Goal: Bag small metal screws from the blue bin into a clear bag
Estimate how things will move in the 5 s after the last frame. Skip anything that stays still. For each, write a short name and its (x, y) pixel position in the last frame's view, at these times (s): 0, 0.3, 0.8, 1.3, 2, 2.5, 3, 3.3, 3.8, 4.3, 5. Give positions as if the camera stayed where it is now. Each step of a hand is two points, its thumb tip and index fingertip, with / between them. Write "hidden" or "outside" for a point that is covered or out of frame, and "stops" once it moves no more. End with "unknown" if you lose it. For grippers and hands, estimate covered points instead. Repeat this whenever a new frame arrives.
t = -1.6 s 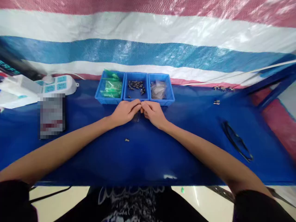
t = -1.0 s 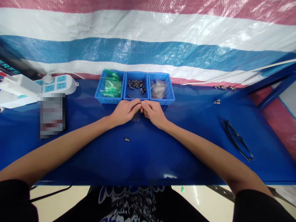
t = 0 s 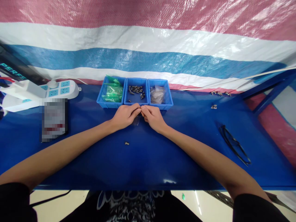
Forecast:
left hand: (141, 109)/(140, 113) (141, 109)/(139, 113) (142, 109)/(138, 113) (142, 109)/(138, 112) (141, 110)/(140, 109) (138, 107)/(140, 104) (139, 110)/(139, 106) (137, 108)/(137, 109) (136, 105)/(133, 113) (137, 107)/(133, 115) (138, 108)/(137, 112)
right hand: (142, 106)/(145, 116) (141, 106)/(145, 116) (142, 105)/(146, 116) (142, 105)/(146, 115) (142, 105)/(145, 115) (142, 106)/(144, 116) (142, 106)/(144, 116) (141, 107)/(144, 116) (139, 109)/(141, 112) (138, 112)/(139, 112) (140, 109)/(143, 118)

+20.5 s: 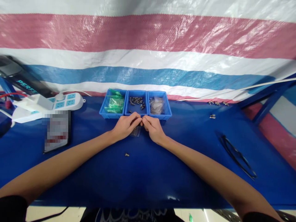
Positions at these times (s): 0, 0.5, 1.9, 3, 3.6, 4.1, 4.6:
right hand: (143, 118)/(143, 127) (142, 119)/(143, 128) (141, 121)/(141, 124) (138, 123)/(142, 128) (143, 119)/(144, 126) (142, 118)/(144, 127) (139, 125)/(139, 124)

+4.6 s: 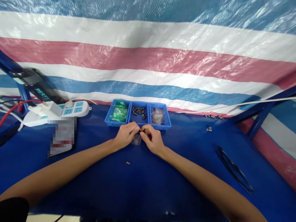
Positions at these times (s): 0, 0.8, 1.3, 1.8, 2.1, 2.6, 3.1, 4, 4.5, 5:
small metal screw: (128, 163) (128, 163) (127, 162) (140, 128) stops
left hand: (139, 127)/(138, 133) (136, 108)/(134, 107) (135, 120)/(134, 122) (136, 125)/(138, 123) (139, 129)/(142, 126) (139, 130)/(141, 128) (138, 130)/(139, 127) (140, 130)/(140, 127) stops
right hand: (141, 133)/(142, 132) (140, 132)/(140, 136) (127, 168)/(125, 156) (143, 129)/(142, 130) (142, 128)/(141, 131) (142, 128)/(141, 131) (142, 128)/(141, 131) (143, 127)/(142, 130) (143, 127)/(143, 132) (144, 126)/(144, 132)

